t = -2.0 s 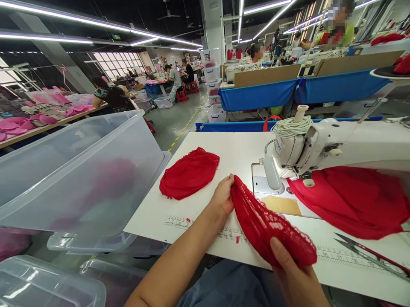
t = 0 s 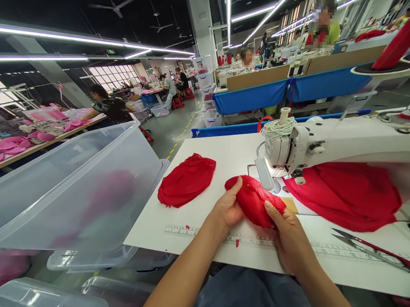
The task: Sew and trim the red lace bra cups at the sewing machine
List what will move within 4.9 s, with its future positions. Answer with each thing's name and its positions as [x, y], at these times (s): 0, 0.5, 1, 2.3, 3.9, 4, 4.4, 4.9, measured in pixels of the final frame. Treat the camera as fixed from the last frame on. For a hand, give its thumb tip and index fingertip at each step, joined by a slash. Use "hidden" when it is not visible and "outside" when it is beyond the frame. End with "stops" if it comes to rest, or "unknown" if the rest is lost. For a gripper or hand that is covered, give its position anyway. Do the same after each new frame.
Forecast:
red lace bra cup: [256, 202] [251, 197] [252, 197] [250, 191] [249, 192] [249, 192] [252, 203] [248, 208]
left hand: [247, 179]/[250, 183] [251, 181]/[249, 183] [254, 179]/[250, 183] [267, 188]/[257, 190] [268, 190]/[258, 190] [265, 188]/[256, 188] [243, 175]/[242, 180] [238, 171]/[235, 181]
right hand: [264, 203]/[264, 213] [275, 193]/[271, 213] [278, 193]/[274, 213] [272, 197]/[269, 206] [269, 194]/[270, 209] [268, 195]/[270, 209] [269, 214]/[266, 221] [266, 238]/[273, 261]

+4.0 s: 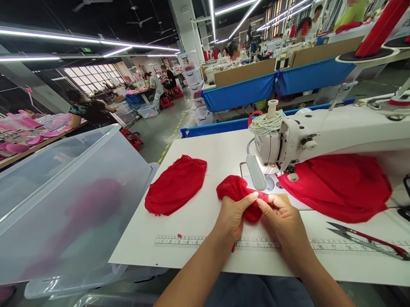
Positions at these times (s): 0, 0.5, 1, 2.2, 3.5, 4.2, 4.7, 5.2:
red lace bra cup: [242, 195] [245, 206] [241, 214] [277, 230] [261, 234] [252, 244] [250, 250] [284, 242]
left hand: [257, 190]/[249, 189] [235, 177]/[233, 182] [229, 173]/[226, 183] [261, 201]/[259, 194] [238, 185]/[232, 194] [236, 184]/[228, 195] [237, 185]/[230, 196] [268, 203]/[270, 205]
right hand: [261, 197]/[264, 212] [263, 218]/[261, 226] [261, 246]/[270, 271] [299, 248]/[288, 231] [293, 255]/[290, 257] [271, 278]/[263, 266] [271, 278]/[278, 305] [301, 218]/[296, 206]

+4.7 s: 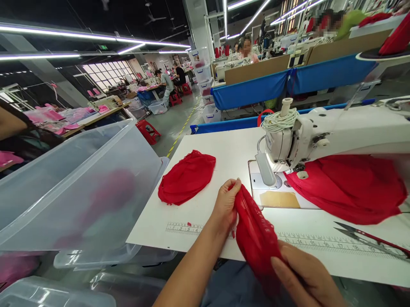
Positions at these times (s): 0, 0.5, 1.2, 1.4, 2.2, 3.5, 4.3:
red lace bra cup: [258, 236] [290, 232] [285, 238] [283, 237] [282, 227] [259, 220] [258, 208]
left hand: [247, 178]/[238, 188] [276, 195]/[278, 198] [278, 197]/[285, 204] [276, 196]/[283, 203] [270, 195]/[270, 196] [250, 189]/[256, 194] [252, 178]/[255, 182]
right hand: [277, 259]/[282, 283] [308, 212]/[304, 201] [270, 195]/[268, 200] [269, 194]/[266, 197] [299, 220]/[301, 222] [271, 205]/[266, 203] [279, 210]/[263, 198]

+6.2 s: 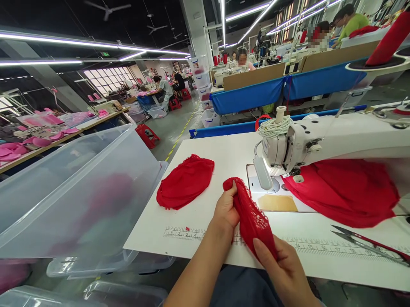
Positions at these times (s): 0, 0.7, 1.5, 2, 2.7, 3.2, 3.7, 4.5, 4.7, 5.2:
red lace bra cup: [252, 220] [272, 222] [258, 226] [247, 221] [254, 217] [257, 208] [241, 208] [244, 203] stops
right hand: [253, 238]/[252, 254] [277, 213]/[272, 208] [259, 210]/[255, 211] [256, 231]/[248, 226] [256, 213]/[253, 215] [258, 207]/[253, 207] [246, 227]/[249, 243] [273, 197]/[264, 198] [274, 194]/[266, 195] [267, 201]/[262, 202]

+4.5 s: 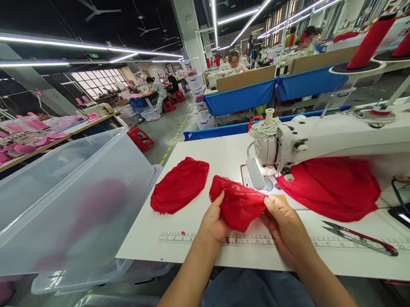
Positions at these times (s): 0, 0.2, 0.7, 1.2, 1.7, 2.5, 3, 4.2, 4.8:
red lace bra cup: [238, 204] [238, 204] [238, 204] [238, 204] [248, 215] [267, 227] [264, 224] stops
red and black thread snips: [359, 238] [359, 238] [359, 238] [359, 238] [359, 238] [359, 238] [359, 238] hidden [288, 213]
left hand: [226, 189]/[232, 191] [228, 189]/[230, 189] [227, 190]/[227, 189] [228, 190]/[231, 190] [235, 203]/[243, 205] [263, 202]/[256, 203] [270, 197]/[265, 199] [261, 195]/[254, 197] [259, 195]/[257, 199]
right hand: [265, 196]/[257, 198] [267, 194]/[260, 195] [260, 201]/[256, 202] [259, 203]/[257, 205] [275, 202]/[268, 200] [290, 205]/[285, 194] [269, 199]/[266, 198] unknown

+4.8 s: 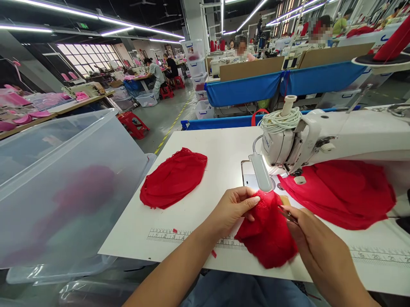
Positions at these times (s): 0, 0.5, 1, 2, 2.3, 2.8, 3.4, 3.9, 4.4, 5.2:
red lace bra cup: [268, 230] [265, 233] [266, 233] [263, 239] [262, 237] [260, 238] [257, 237] stops
red and black thread snips: [290, 217] [277, 209] [291, 210] [290, 209] [289, 208] [288, 211] [279, 211] [278, 214] [285, 216] [278, 215]
left hand: [266, 199]/[261, 202] [267, 201]/[262, 206] [271, 209]/[267, 208] [259, 198]/[257, 203] [266, 204]/[257, 205] [263, 201]/[259, 203] stops
right hand: [289, 225]/[278, 210] [281, 218]/[274, 199] [278, 213]/[278, 198] unknown

